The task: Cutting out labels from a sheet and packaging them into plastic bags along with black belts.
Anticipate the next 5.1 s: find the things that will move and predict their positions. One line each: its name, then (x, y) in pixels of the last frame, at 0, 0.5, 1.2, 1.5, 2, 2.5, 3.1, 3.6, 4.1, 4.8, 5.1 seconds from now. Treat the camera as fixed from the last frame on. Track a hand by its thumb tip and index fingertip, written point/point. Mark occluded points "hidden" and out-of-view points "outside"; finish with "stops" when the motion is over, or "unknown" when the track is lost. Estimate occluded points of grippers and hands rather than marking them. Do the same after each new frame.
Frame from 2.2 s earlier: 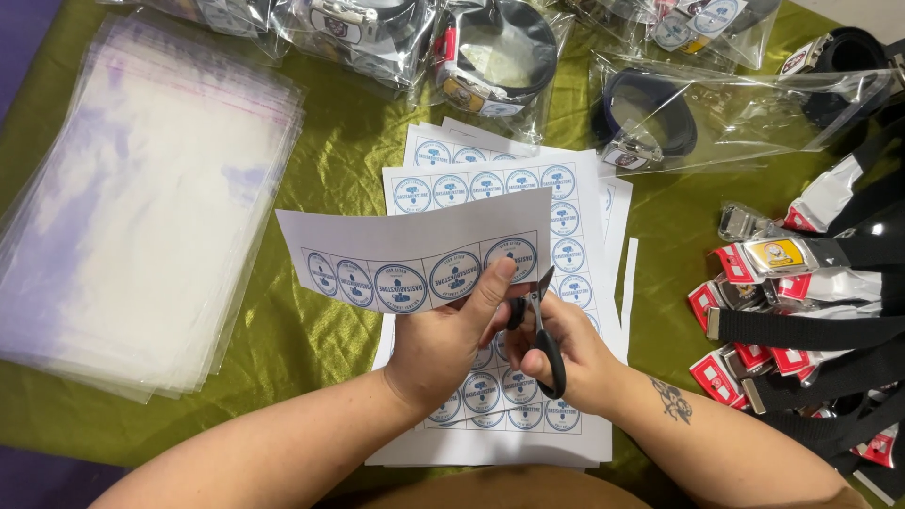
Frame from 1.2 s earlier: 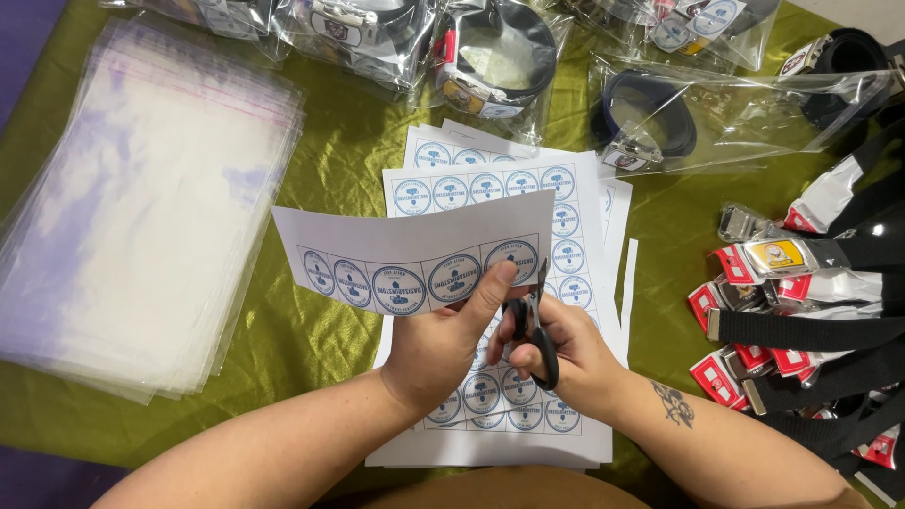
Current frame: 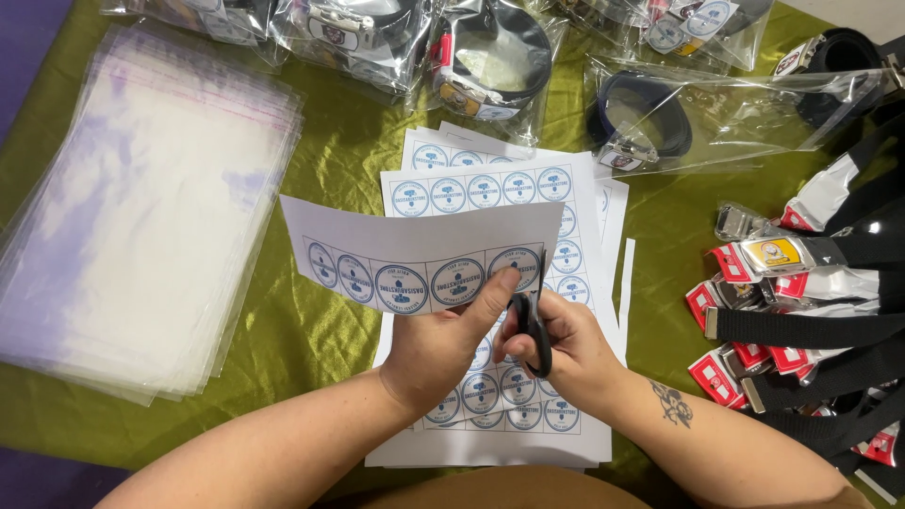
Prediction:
black-handled scissors: (533, 311) (537, 310) (543, 304) (543, 301) (518, 316) (517, 329) (526, 329) (525, 328) stops
paper strip of blue round labels: (420, 260) (427, 259) (436, 259) (436, 243) (454, 168) (465, 190) (482, 208) stops
left hand: (507, 278)/(504, 268) (512, 285)/(488, 245) (513, 286)/(495, 248) (514, 275)/(505, 242) (468, 236)/(467, 208) (473, 247)/(473, 226) (489, 257)/(490, 244) stops
right hand: (508, 344)/(510, 335) (506, 338)/(511, 334) (508, 331)/(516, 330) (511, 325)/(520, 329) (497, 350)/(505, 348) (510, 376)/(504, 356) (520, 372)/(509, 349) (520, 372)/(509, 349) (514, 368)/(510, 350) (505, 358)/(507, 357) (503, 356)/(510, 357)

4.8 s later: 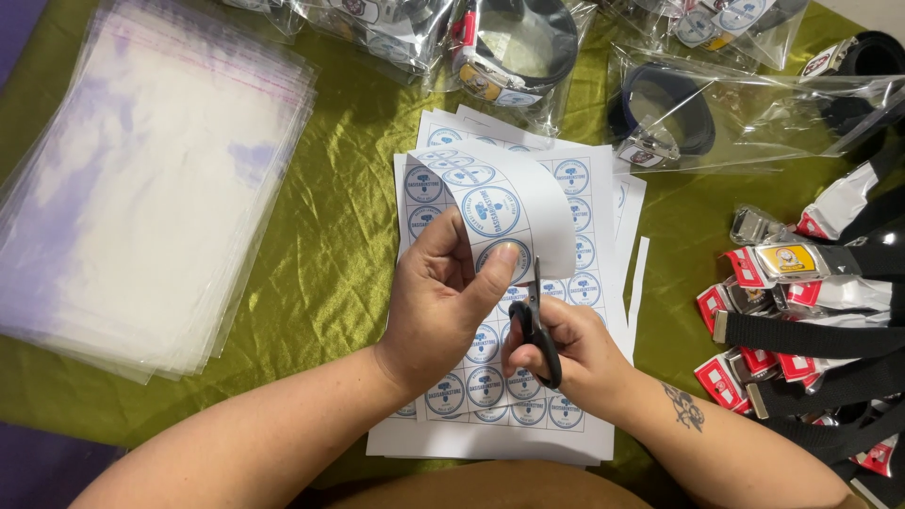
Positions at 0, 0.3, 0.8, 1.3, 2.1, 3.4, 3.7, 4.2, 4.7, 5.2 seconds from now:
black-handled scissors: (534, 318) (534, 318) (537, 318) (540, 318) (542, 318) (548, 298) (532, 317) (540, 316) stops
paper strip of blue round labels: (503, 198) (503, 197) (511, 205) (519, 209) (523, 212) (432, 161) (463, 198) (456, 218) stops
left hand: (510, 251)/(508, 243) (511, 252)/(509, 239) (518, 261)/(499, 273) (523, 270)/(518, 269) (527, 273)/(525, 264) (485, 211)/(486, 216) (507, 238)/(511, 248) (523, 254)/(526, 297) (525, 259)/(526, 305) (526, 260)/(521, 316)
right hand: (516, 355)/(516, 353) (514, 352)/(518, 353) (520, 354)/(517, 349) (520, 353)/(521, 348) (523, 346)/(524, 348) (535, 334)/(517, 315) (523, 363)/(505, 333) (533, 355)/(497, 318) (532, 349)/(507, 327) (533, 349)/(509, 326)

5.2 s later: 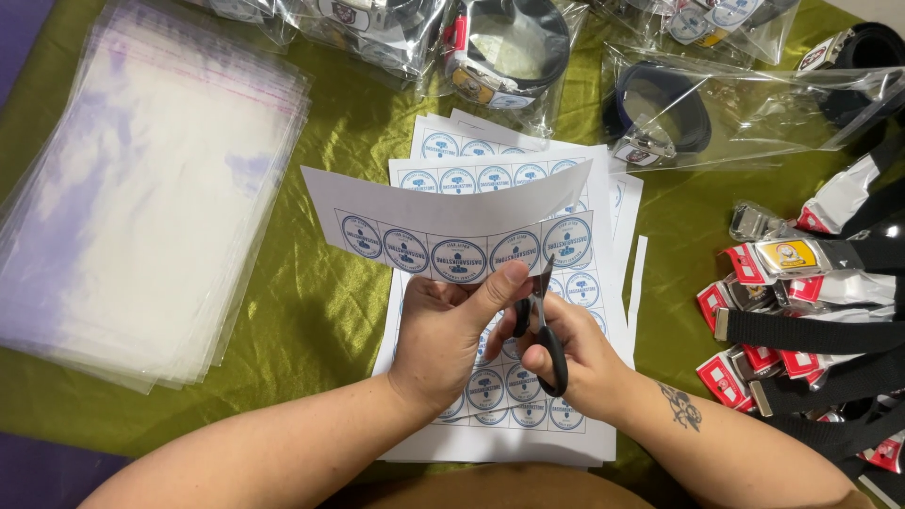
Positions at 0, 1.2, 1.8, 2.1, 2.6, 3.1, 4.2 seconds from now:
black-handled scissors: (540, 318) (538, 313) (544, 308) (544, 306) (547, 305) (541, 298) (556, 337)
paper strip of blue round labels: (452, 230) (451, 231) (455, 234) (455, 233) (459, 235) (429, 168) (429, 238)
single square label with blue logo: hidden hidden hidden hidden (582, 256) (525, 283) (525, 283)
left hand: (522, 266)/(518, 322) (523, 266)/(512, 311) (533, 271)/(485, 336) (532, 272)/(498, 343) (537, 275)/(504, 353) (482, 213)/(478, 193) (518, 296)/(522, 266)
right hand: (530, 355)/(508, 331) (518, 343)/(520, 341) (522, 342)/(523, 337) (522, 338)/(525, 337) (523, 334)/(526, 337) (520, 331)/(525, 317) (584, 358)/(592, 335)

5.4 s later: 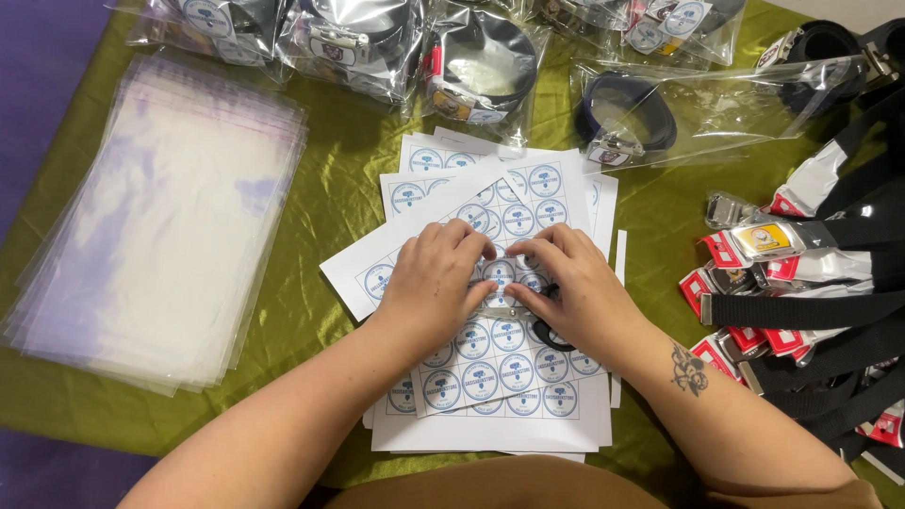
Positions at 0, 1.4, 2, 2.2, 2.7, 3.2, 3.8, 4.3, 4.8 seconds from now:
single square label with blue logo: (501, 279) outside (704, 188) (755, 177) (760, 164) (739, 183) (594, 251) (496, 258) (469, 262)
clear plastic bag with coiled black belt: (642, 119) (647, 80) (492, 229) (489, 228) (490, 208) (486, 204) (494, 207) (496, 214) (496, 215)
left hand: (491, 279)/(488, 255) (449, 211)/(491, 192) (421, 184)/(397, 140) (466, 207)/(438, 148) (462, 273)/(483, 172) (471, 277)/(459, 158) (476, 283)/(479, 169) (484, 281)/(487, 171) (486, 286)/(490, 172)
right hand: (510, 285)/(510, 252) outside (706, 166)/(693, 159) (766, 155)/(746, 157) (746, 172)/(772, 140) (759, 171)/(741, 160) (625, 249)/(610, 235) (532, 262)/(520, 250) (506, 273)/(494, 261)

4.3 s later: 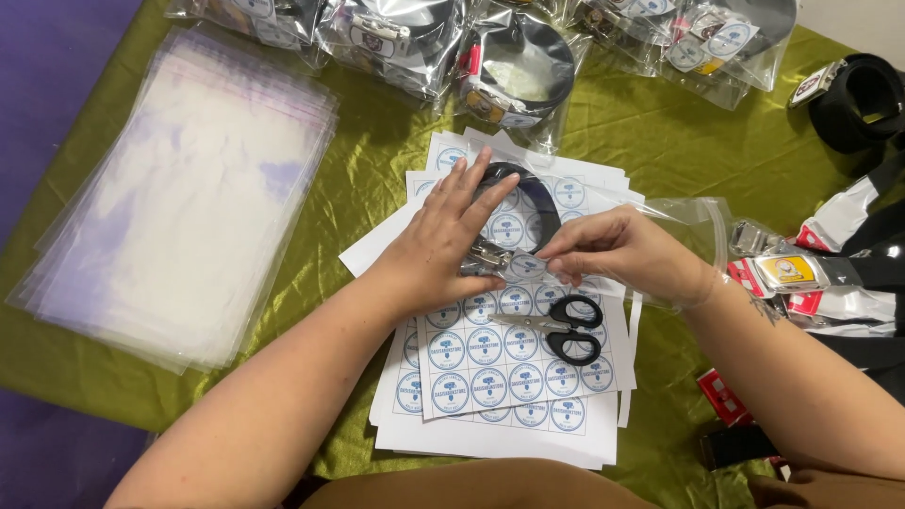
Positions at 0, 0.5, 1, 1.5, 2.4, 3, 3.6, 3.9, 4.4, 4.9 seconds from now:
single square label with blue logo: (527, 267) (507, 269) (507, 272) (516, 268) hidden hidden hidden hidden hidden hidden
clear plastic bag with coiled black belt: (518, 219) (515, 220) (515, 221) (518, 222) (520, 231) (508, 246) (526, 231) (534, 219) (535, 229) (532, 228)
left hand: (503, 286)/(518, 177) (504, 292)/(521, 178) (504, 293)/(521, 179) (506, 292)/(521, 180) (525, 267)/(483, 170) (476, 190)/(476, 184) (497, 188)/(490, 173) (477, 181)/(475, 181) (489, 196)/(489, 188) (482, 193)/(482, 186)
right hand: (555, 272)/(543, 259) (528, 282)/(516, 268) (518, 277)/(524, 273) (522, 275)/(522, 267) (785, 194)/(790, 166) (577, 225)/(571, 225) (631, 221)/(623, 224) (665, 212)/(656, 212) (654, 218)/(661, 203) (654, 217)/(664, 214)

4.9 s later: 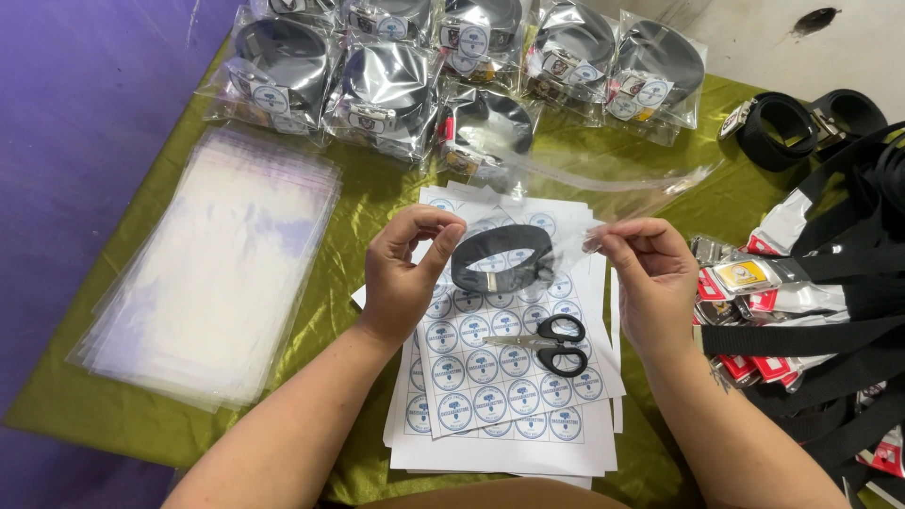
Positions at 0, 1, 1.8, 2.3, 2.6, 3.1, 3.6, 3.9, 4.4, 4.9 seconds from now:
clear plastic bag with coiled black belt: (506, 253) (499, 257) (495, 257) (495, 261) (495, 264) (497, 265) (516, 270) (526, 226) (515, 233) (519, 238)
left hand: (461, 228)/(460, 223) (444, 224)/(438, 208) (445, 220)/(456, 197) (446, 218)/(455, 206) (448, 220)/(453, 223) (444, 220)/(449, 211) (408, 204)/(492, 237) (477, 239)/(496, 211) (471, 232)/(477, 207) (478, 237)/(472, 221)
right hand: (606, 236)/(615, 233) (601, 236)/(621, 223) (590, 247)/(591, 222) (592, 245)/(589, 233) (591, 246)/(581, 240) (591, 246)/(583, 241) (609, 236)/(602, 234) (606, 239)/(603, 240) (581, 243)/(557, 240) (557, 254)/(547, 245)

